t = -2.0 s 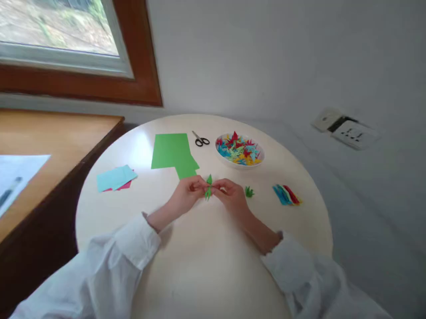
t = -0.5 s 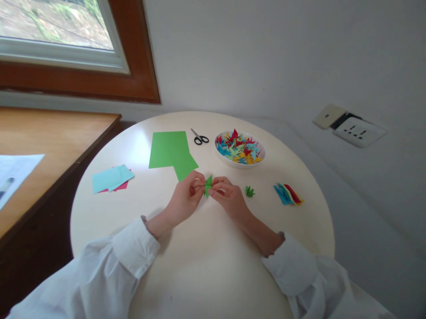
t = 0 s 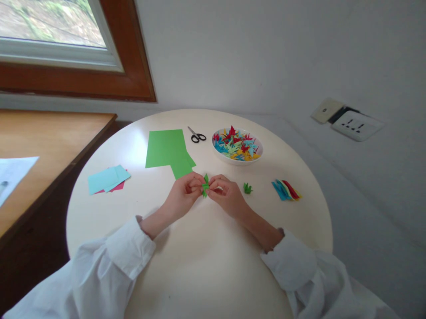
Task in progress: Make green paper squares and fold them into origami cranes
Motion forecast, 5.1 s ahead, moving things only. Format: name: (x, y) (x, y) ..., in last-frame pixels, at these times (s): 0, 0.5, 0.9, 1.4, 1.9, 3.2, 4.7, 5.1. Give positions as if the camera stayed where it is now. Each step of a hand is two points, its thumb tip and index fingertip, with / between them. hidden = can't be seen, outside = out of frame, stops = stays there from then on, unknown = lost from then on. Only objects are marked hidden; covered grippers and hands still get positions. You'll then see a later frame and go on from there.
left hand: (206, 192)/(204, 186) (210, 189)/(208, 186) (209, 185)/(204, 183) (212, 186)/(201, 177) (210, 188)/(203, 196) (208, 188)/(211, 180) (204, 185)/(212, 181) (204, 185)/(210, 183)
right hand: (206, 191)/(210, 195) (204, 191)/(208, 195) (201, 191)/(207, 194) (204, 191)/(205, 198) (203, 193)/(204, 196) (204, 192)/(206, 196) (209, 186)/(206, 186) (205, 189)/(207, 188)

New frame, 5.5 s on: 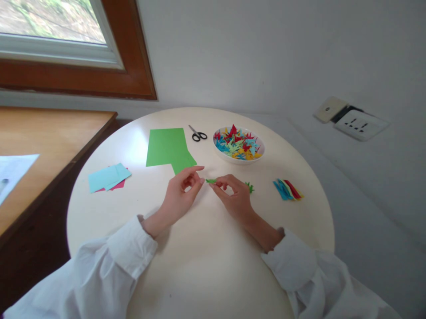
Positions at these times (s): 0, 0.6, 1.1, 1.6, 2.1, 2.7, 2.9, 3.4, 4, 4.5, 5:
green origami crane: (212, 182) (209, 178) (207, 178) (207, 179) (208, 180) (207, 182) (206, 186) (205, 184) (204, 178) stops
left hand: (207, 181)/(206, 170) (208, 185)/(209, 184) (209, 183)/(208, 186) (209, 183)/(203, 182) (211, 185)/(202, 181) (210, 184)/(207, 184) (208, 185)/(207, 187) (208, 188)/(209, 189) (207, 184)/(207, 181) (205, 184)/(204, 185) (206, 182)/(201, 180)
right hand: (212, 184)/(213, 187) (211, 185)/(209, 186) (208, 185)/(209, 185) (208, 185)/(210, 185) (208, 183)/(208, 182) (207, 180)/(207, 183) (207, 179)/(209, 186) (206, 179)/(209, 185) (201, 186)/(205, 181) stops

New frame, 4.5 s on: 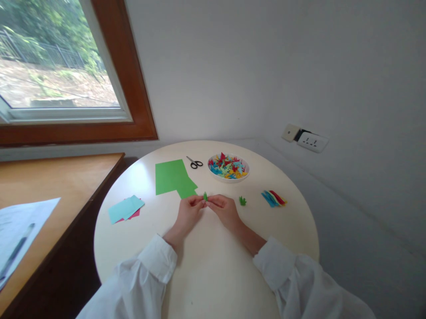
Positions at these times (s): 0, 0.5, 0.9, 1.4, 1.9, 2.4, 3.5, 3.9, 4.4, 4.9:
green origami crane: (205, 198) (205, 197) (205, 198) (207, 199) (208, 201) (207, 207) (206, 204) stops
right hand: (206, 203)/(206, 202) (207, 203)/(207, 201) (208, 203)/(208, 201) (209, 201)/(209, 203) (209, 203)/(205, 196) (209, 205)/(210, 205) (210, 204)/(209, 207) (210, 205)/(210, 209) (212, 204)/(212, 208) (211, 200)/(212, 205)

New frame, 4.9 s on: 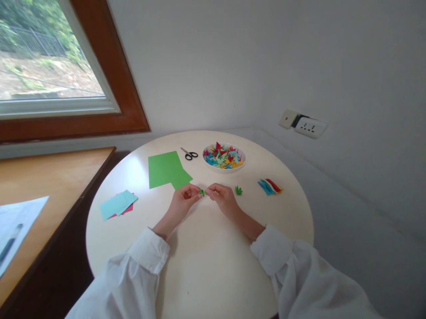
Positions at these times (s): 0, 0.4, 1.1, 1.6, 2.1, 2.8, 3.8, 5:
right hand: (206, 191)/(207, 196) (205, 193)/(207, 196) (204, 191)/(207, 197) (203, 193)/(205, 197) (205, 191)/(206, 192) (204, 194)/(205, 195) (206, 191)/(207, 185) (202, 193)/(201, 193)

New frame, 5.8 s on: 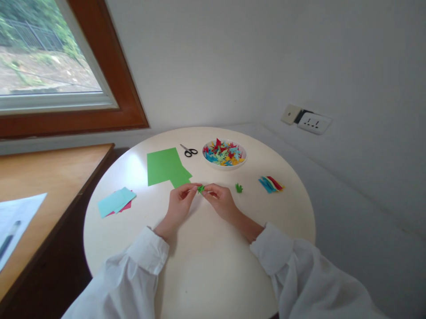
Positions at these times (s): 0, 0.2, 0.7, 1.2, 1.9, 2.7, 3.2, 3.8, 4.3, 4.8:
green origami crane: (201, 189) (200, 188) (197, 188) (197, 188) (199, 190) (197, 189) (193, 185) (204, 182) (244, 163) (241, 169)
left hand: (201, 188)/(201, 188) (197, 186)/(198, 189) (194, 185)/(193, 189) (193, 185)/(192, 187) (199, 186)/(195, 194) (190, 184)/(190, 186) (189, 182)/(188, 188) (184, 178)/(187, 185) (187, 189)/(178, 171) (181, 189)/(179, 174)
right hand: (201, 192)/(201, 193) (202, 192)/(202, 194) (203, 193)/(204, 196) (202, 193)/(204, 198) (203, 192)/(206, 199) (201, 195)/(201, 198) (203, 189)/(200, 193) (209, 182)/(211, 193) (251, 163)/(246, 172) unknown

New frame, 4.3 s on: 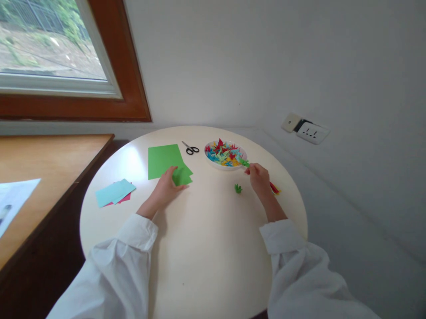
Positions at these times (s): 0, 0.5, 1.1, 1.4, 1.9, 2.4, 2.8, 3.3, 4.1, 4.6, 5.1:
green origami crane: (245, 164) (241, 170) (237, 176) stops
small green paper squares: (182, 175) (183, 176) (182, 176) (182, 176) (184, 176) (183, 177) (184, 176) (183, 177) (185, 179) (186, 179) (196, 193)
large green paper sheet: (164, 160) (164, 160) (164, 160) (164, 160) (164, 160) (164, 160) (170, 162) (170, 164) stops
left hand: (187, 185)/(179, 167) (181, 184)/(179, 170) (180, 185)/(180, 172) (179, 185)/(180, 173) (179, 184)/(180, 175) (181, 180)/(171, 173) (181, 182)/(174, 177) (181, 183)/(173, 175) (180, 184)/(180, 180) (188, 181)/(188, 182) (192, 200)/(200, 188)

